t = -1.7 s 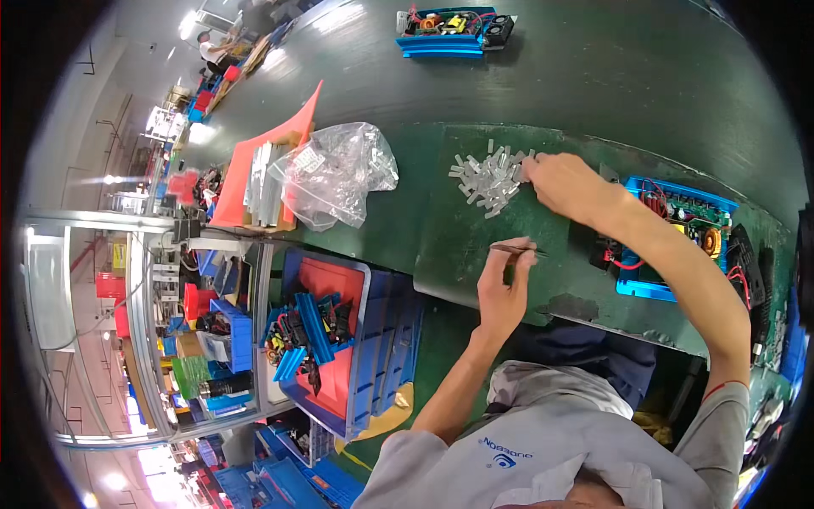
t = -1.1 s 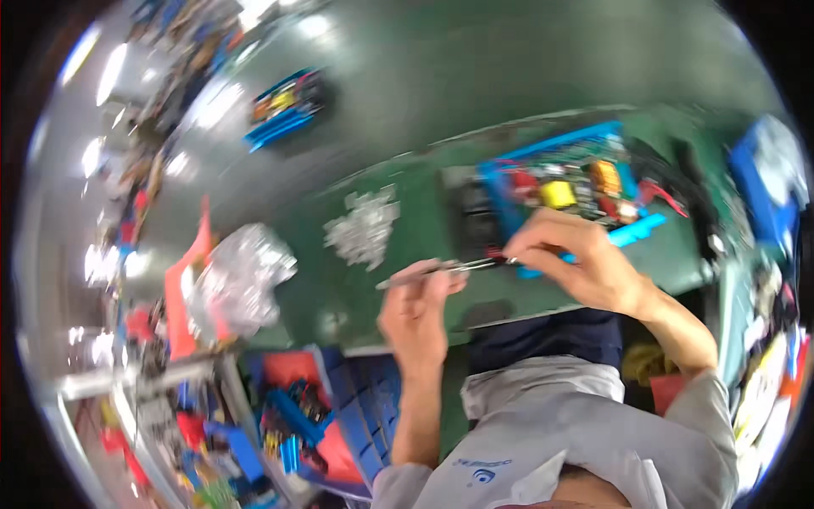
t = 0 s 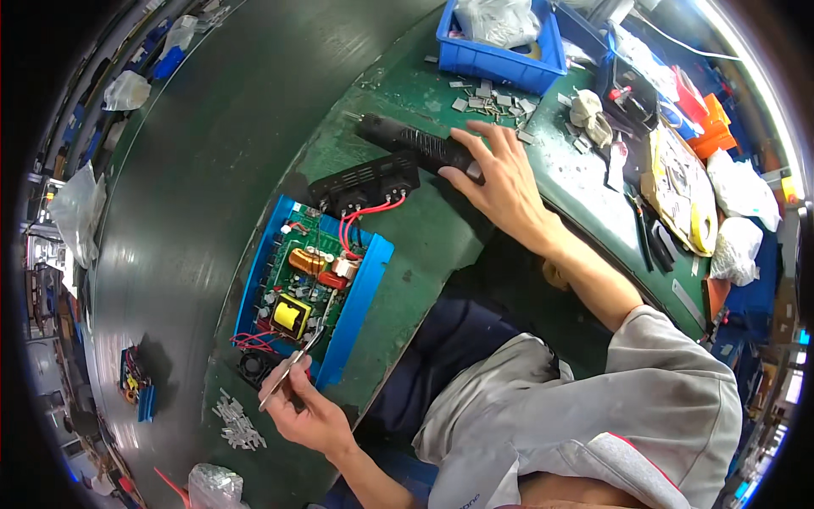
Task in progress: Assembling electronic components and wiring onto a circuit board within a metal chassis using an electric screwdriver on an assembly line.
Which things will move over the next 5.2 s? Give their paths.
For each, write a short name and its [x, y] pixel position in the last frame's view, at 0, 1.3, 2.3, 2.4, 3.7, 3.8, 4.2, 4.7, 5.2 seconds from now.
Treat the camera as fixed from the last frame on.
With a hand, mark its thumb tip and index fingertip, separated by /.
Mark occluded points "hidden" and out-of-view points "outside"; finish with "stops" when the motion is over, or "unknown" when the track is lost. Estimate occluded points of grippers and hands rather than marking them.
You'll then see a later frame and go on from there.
black electric screwdriver: [426, 149] [419, 356] [442, 358] [442, 358] [439, 360] [437, 363] [437, 365] [432, 355] [439, 362]
metal tweezers: [290, 369] [267, 369] [315, 358] [316, 359] hidden hidden hidden [351, 371] [360, 367]
small metal plate: [319, 330] hidden [337, 304] [338, 304] hidden hidden hidden hidden hidden
left hand: [286, 369]/[279, 366] [277, 352]/[264, 354] [312, 357]/[304, 353] [313, 357]/[306, 354] [328, 374]/[310, 382] [328, 373]/[310, 380] [331, 374]/[317, 377] [347, 355]/[326, 343] [348, 351]/[335, 338]
right hand: [451, 166]/[454, 123] [448, 364]/[434, 361] [469, 334]/[452, 386] [469, 333]/[452, 387] [463, 388]/[461, 390] [462, 391]/[457, 391] [463, 395]/[457, 394] [466, 368]/[455, 384] [466, 344]/[451, 393]

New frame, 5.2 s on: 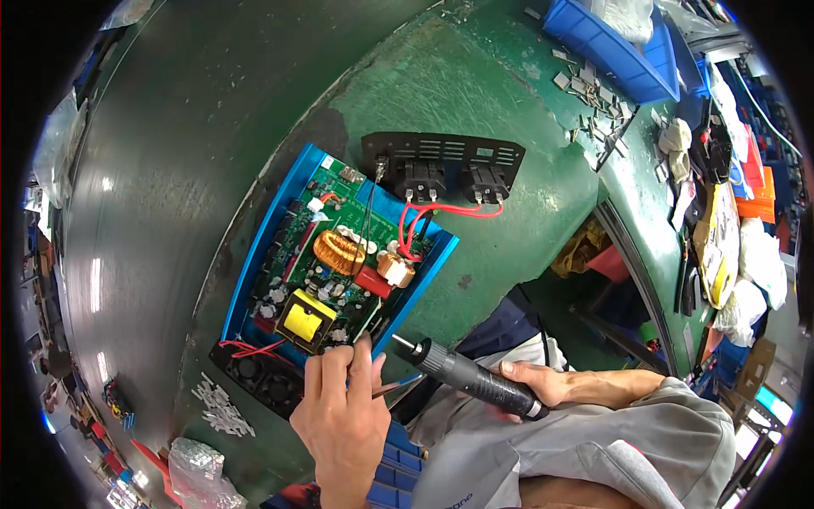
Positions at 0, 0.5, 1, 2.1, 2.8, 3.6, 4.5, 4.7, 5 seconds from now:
black electric screwdriver: [474, 378] [579, 242] [558, 110] [558, 110] [558, 110] [558, 110] [556, 105] [566, 176] [542, 323]
metal tweezers: [392, 387] hidden hidden [264, 424] [283, 419] [322, 408] [328, 395] [330, 396] [318, 402]
left hand: [376, 363]/[362, 347] [224, 429]/[216, 427] [236, 451]/[228, 448] [264, 425]/[252, 425] [320, 427]/[319, 414] [326, 408]/[315, 390] [329, 383]/[323, 380] [332, 383]/[326, 379] [323, 384]/[315, 376]
right hand: [500, 357]/[468, 400] [582, 307]/[559, 260] [473, 284]/[461, 262] [395, 293]/[377, 290] [372, 364]/[365, 364] [386, 372]/[369, 364] [553, 152]/[583, 104] [575, 226]/[606, 173] [521, 371]/[519, 341]

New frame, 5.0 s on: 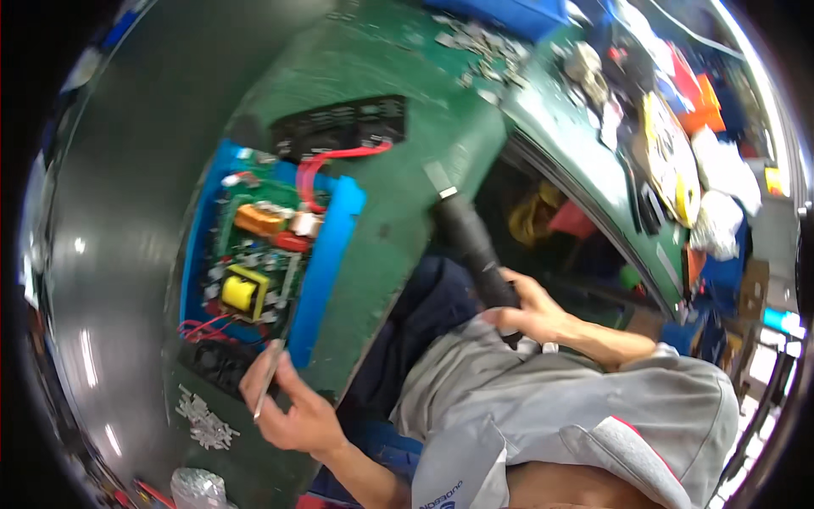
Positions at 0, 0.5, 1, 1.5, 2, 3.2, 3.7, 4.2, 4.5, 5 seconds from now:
black electric screwdriver: [478, 258] [426, 338] [420, 338] [418, 339] [416, 340] [405, 346] [413, 348] stops
metal tweezers: [270, 378] [250, 383] [254, 385] [244, 388] [243, 392] [252, 388] [266, 395] [332, 369] [340, 369] [342, 367]
left hand: [270, 358]/[264, 352] [256, 364]/[242, 363] [256, 368]/[245, 364] [249, 367]/[240, 366] [248, 368]/[235, 365] [254, 365]/[245, 362] [253, 391]/[254, 373] [307, 350]/[292, 338] stops
right hand: [481, 322]/[473, 294] [437, 360]/[422, 341] [436, 347]/[417, 348] [434, 348]/[414, 348] [432, 349]/[417, 353] [431, 333]/[421, 362] [451, 372]/[437, 369] [453, 344]/[434, 355] [458, 336]/[436, 351] [443, 335]/[424, 366]

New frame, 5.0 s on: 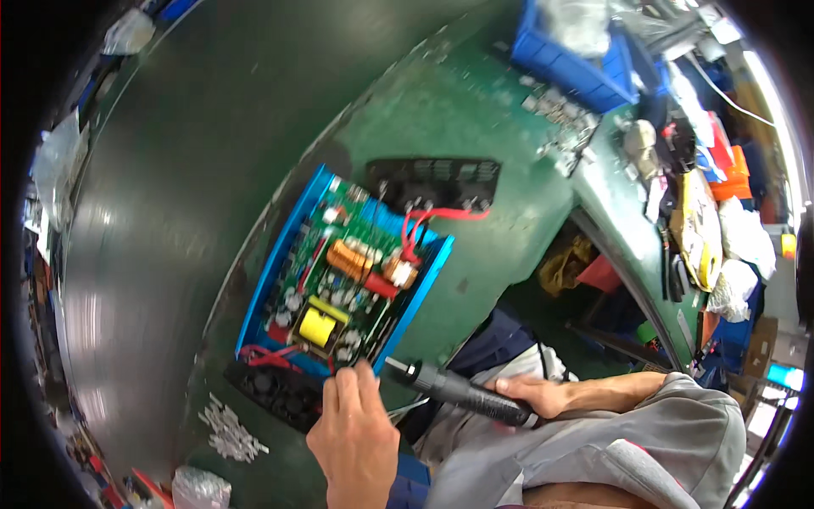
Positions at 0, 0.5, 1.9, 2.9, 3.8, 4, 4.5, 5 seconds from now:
blue metal chassis with circuit board: [341, 288] [336, 295] [340, 316] [332, 297] stops
black electric screwdriver: [468, 394] [479, 380] [513, 172] stops
metal tweezers: [406, 407] hidden hidden hidden hidden [362, 456] [372, 384] [321, 378]
small metal plate: hidden hidden hidden hidden [381, 418] [412, 380] [431, 350] [359, 338]
left hand: [371, 389]/[360, 372] [283, 242]/[266, 268] [361, 382]/[405, 363] [256, 444]/[249, 444] [372, 420]/[355, 418] [337, 454]/[354, 394] [379, 381]/[362, 368] [326, 373]/[309, 369]
right hand: [493, 384]/[465, 408] [514, 378]/[481, 373] [478, 277]/[458, 270] [460, 292]/[445, 286] [402, 425]/[385, 417] [418, 379]/[411, 368] [434, 343]/[424, 331] [524, 213]/[534, 170]

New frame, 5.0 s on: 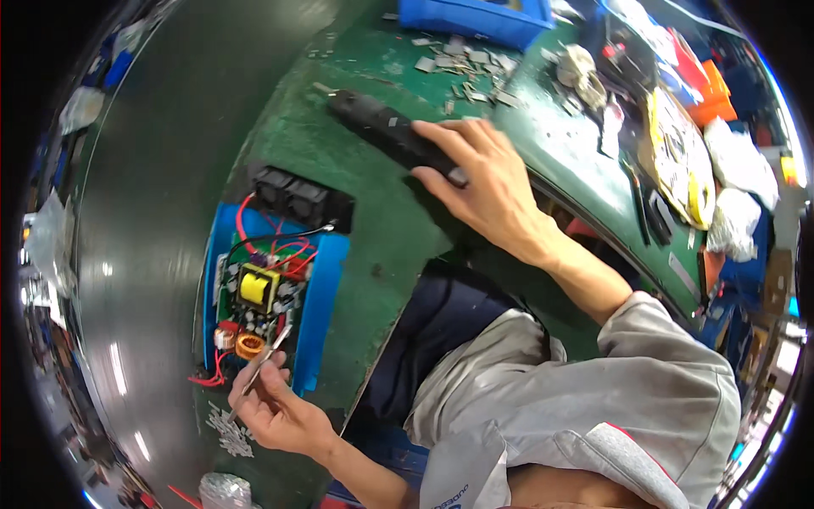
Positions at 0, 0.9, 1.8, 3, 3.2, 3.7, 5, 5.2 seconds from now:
black electric screwdriver: [401, 137] [407, 347] [431, 333] [429, 333] [432, 330] [459, 297] [395, 376] [395, 377]
metal tweezers: [259, 369] [255, 349] [284, 347] [327, 334] [341, 348] hidden [290, 418] [290, 418]
left hand: [260, 364]/[251, 363] [249, 337]/[229, 341] [286, 334]/[275, 332] [315, 325]/[294, 307] [326, 327]/[308, 306] [270, 402]/[258, 398] [251, 380]/[247, 367] [254, 376]/[251, 363]
right hand: [430, 173]/[423, 127] [452, 376]/[425, 337] [458, 304]/[442, 357] [461, 311]/[448, 350] [460, 316]/[441, 343] [495, 287]/[474, 309] [423, 384]/[412, 364] [424, 386]/[414, 364]

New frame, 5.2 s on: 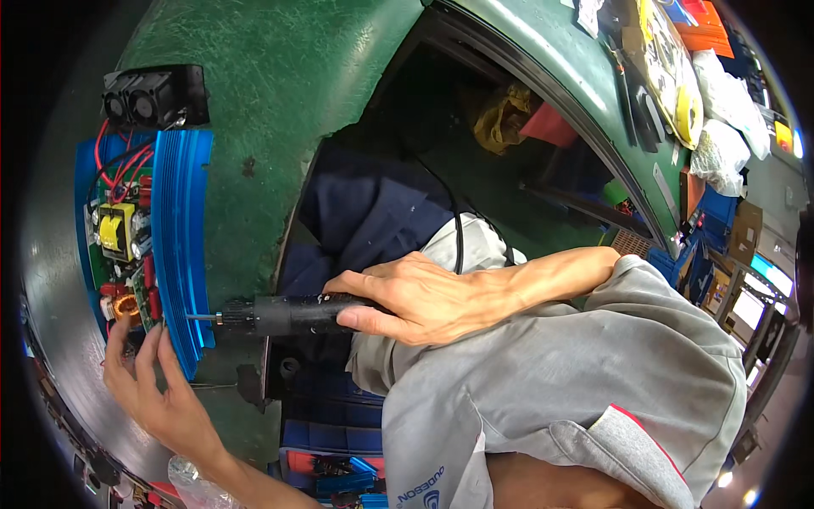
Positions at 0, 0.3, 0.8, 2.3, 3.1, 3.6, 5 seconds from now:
black electric screwdriver: [305, 314] [294, 312] [346, 333] [367, 244] [319, 285] [306, 289] [348, 278]
small metal plate: hidden hidden hidden [139, 411] [116, 394] hidden hidden
left hand: [150, 343]/[143, 328] [144, 332]/[144, 320] [176, 336]/[173, 325] [151, 421]/[143, 415] [118, 404]/[112, 396] [131, 289]/[128, 278] [183, 298]/[173, 267]
right hand: [344, 325]/[333, 293] [333, 323]/[323, 291] [354, 297]/[394, 363] [399, 243]/[391, 257] [362, 285]/[344, 272] [348, 284]/[332, 283] [371, 234]/[362, 302]

